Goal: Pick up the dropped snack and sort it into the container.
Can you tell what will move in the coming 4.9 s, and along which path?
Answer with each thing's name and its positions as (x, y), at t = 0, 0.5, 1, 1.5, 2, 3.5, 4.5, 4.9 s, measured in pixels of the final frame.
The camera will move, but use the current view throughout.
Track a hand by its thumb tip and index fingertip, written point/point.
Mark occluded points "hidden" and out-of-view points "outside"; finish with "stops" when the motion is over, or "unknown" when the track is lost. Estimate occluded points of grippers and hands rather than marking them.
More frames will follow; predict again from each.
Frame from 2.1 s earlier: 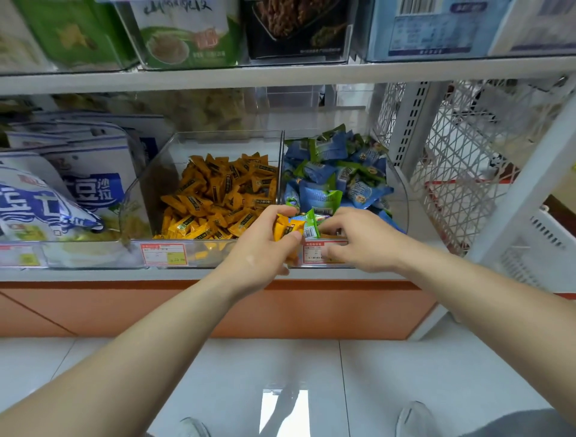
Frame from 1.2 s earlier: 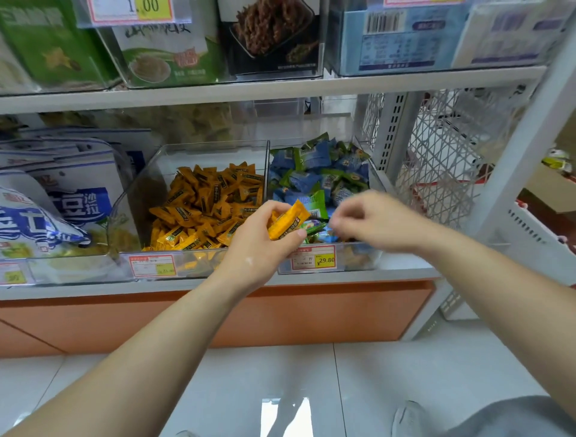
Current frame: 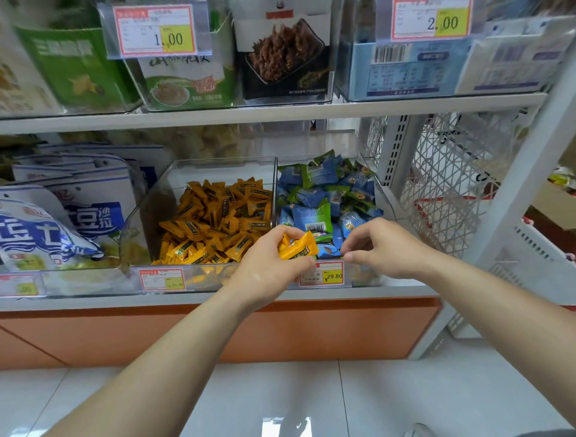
bunch of yellow snack packets: (298, 246) (296, 245) (273, 209) hidden hidden hidden hidden hidden
yellow snack packet: hidden (362, 243) (302, 219) hidden hidden hidden hidden hidden
yellow snack packet: hidden hidden hidden hidden hidden (279, 231) (293, 208) (245, 218)
left hand: (316, 254)/(308, 238) (316, 249)/(311, 235) (302, 203)/(285, 196) (279, 206)/(267, 180) (328, 273)/(331, 241) (280, 237)/(279, 235) (292, 220)/(294, 213) (254, 222)/(237, 206)
right hand: (342, 256)/(343, 258) (364, 216)/(370, 224) (313, 219)/(309, 219) (358, 223)/(352, 211) (335, 285)/(337, 264) (305, 274)/(323, 265) (315, 207)/(312, 205) (282, 237)/(281, 225)

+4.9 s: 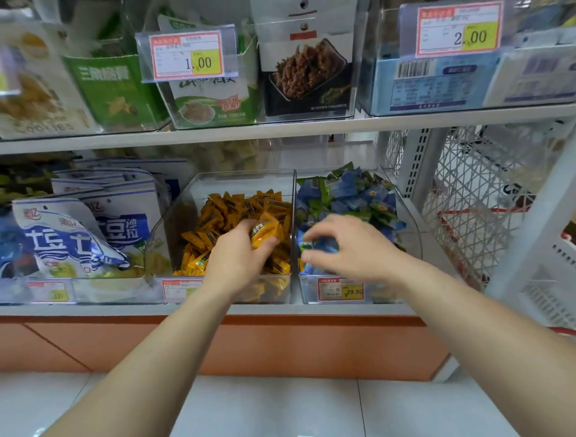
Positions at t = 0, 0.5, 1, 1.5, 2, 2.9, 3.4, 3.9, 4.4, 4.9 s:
bunch of yellow snack packets: hidden (309, 265) (309, 265) (312, 263) (307, 242) hidden hidden hidden hidden hidden
bunch of yellow snack packets: hidden hidden hidden hidden hidden (313, 255) (316, 245) (314, 244) (294, 214) hidden
left hand: (274, 235)/(257, 219) (303, 261)/(291, 236) (302, 261)/(292, 236) (302, 261)/(292, 236) (303, 261)/(292, 237) (262, 236)/(256, 223) (282, 266)/(272, 236) (287, 260)/(280, 242) (309, 216)/(298, 190) (259, 237)/(235, 208)
right hand: (302, 251)/(300, 239) (356, 248)/(353, 223) (321, 250)/(324, 248) (327, 266)/(302, 251) (311, 253)/(305, 225) (313, 243)/(321, 229) (314, 245)/(314, 233) (309, 247)/(309, 234) (303, 220)/(305, 211) (313, 268)/(311, 259)

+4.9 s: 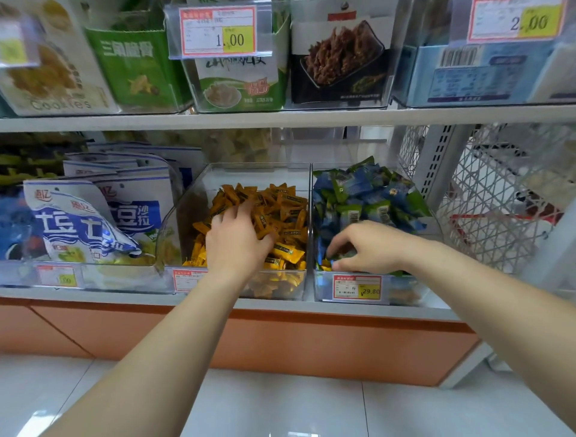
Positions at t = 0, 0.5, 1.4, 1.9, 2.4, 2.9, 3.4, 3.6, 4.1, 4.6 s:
blue and green snack packet: hidden (500, 431) (500, 431) (500, 431) (500, 431) (500, 431) (500, 431) (500, 431) (494, 423) outside
bunch of yellow snack packets: (326, 266) (325, 263) (326, 226) (339, 202) (324, 217) hidden hidden hidden hidden hidden
blue and green snack packet: hidden hidden (340, 224) (353, 204) (344, 220) hidden hidden hidden hidden hidden
left hand: (274, 231)/(251, 199) (319, 256)/(308, 235) (319, 255)/(307, 237) (343, 217)/(329, 180) (329, 210)/(322, 189) (291, 214)/(287, 197) (364, 413)/(354, 395) (372, 422)/(363, 404) (405, 431)/(400, 422) (405, 420)/(400, 405)
right hand: (330, 266)/(326, 256) (325, 260)/(329, 248) (321, 235)/(326, 222) (333, 208)/(331, 203) (335, 199)/(326, 201) (357, 233)/(351, 225) (405, 410)/(407, 407) (396, 416)/(398, 411) outside/(493, 423) (404, 435)/(410, 428)

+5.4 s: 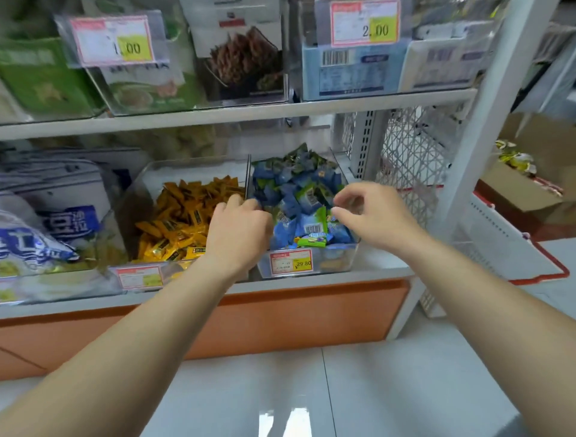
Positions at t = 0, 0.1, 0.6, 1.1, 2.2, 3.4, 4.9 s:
yellow snack packet: hidden hidden (301, 239) hidden (335, 210) (372, 212) (368, 215)
left hand: (269, 223)/(267, 221) (284, 219)/(279, 217) (310, 222)/(308, 218) (303, 228)/(308, 228) (330, 208)/(334, 198) (335, 267)/(334, 245) (290, 183)/(284, 168)
right hand: (334, 208)/(333, 205) (343, 205)/(345, 197) (349, 226)/(351, 188) (346, 224)/(352, 185) (339, 200)/(335, 196) (351, 215)/(358, 210) (352, 217)/(355, 208)

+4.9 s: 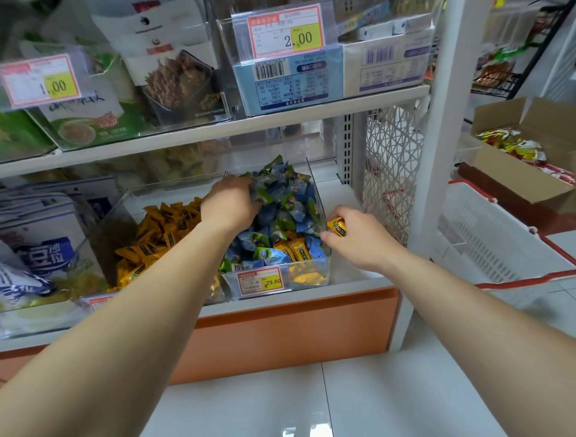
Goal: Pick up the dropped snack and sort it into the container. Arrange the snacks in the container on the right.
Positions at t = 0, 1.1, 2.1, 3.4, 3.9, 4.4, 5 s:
yellow snack packet: (337, 226) (340, 226) (176, 220) hidden hidden hidden hidden
left hand: (258, 199)/(253, 183) (303, 245)/(304, 239) (154, 252)/(149, 235) (296, 262)/(296, 247) (270, 229)/(267, 224) (304, 252)/(308, 247) (304, 288)/(305, 275)
right hand: (321, 229)/(326, 218) (325, 227)/(329, 224) (157, 230)/(165, 208) (319, 238)/(320, 212) (319, 238)/(321, 210) (319, 240)/(322, 210) (318, 243)/(321, 210)

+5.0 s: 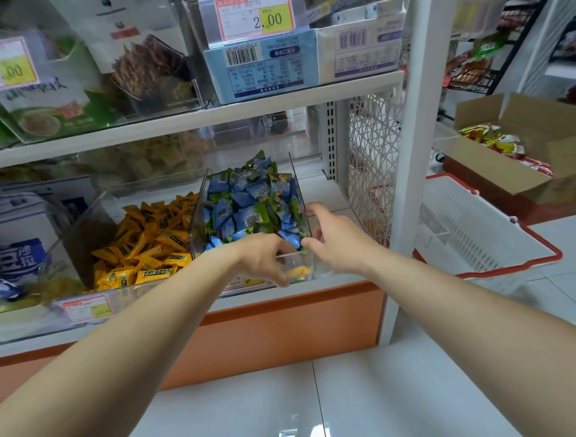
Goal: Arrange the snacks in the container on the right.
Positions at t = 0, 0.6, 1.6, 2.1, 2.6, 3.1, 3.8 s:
bunch of yellow snack packets: (299, 271) hidden (254, 222) (209, 201) hidden hidden hidden
left hand: (288, 283)/(289, 269) (293, 283)/(298, 253) (244, 170)/(248, 199) (210, 192)/(211, 187) (128, 220)/(113, 202) (265, 230)/(263, 209) (276, 221)/(269, 210)
right hand: (301, 236)/(303, 203) (299, 236)/(304, 204) (242, 237)/(249, 203) (213, 217)/(221, 185) (141, 229)/(144, 202) (303, 213)/(310, 189) (299, 231)/(293, 185)

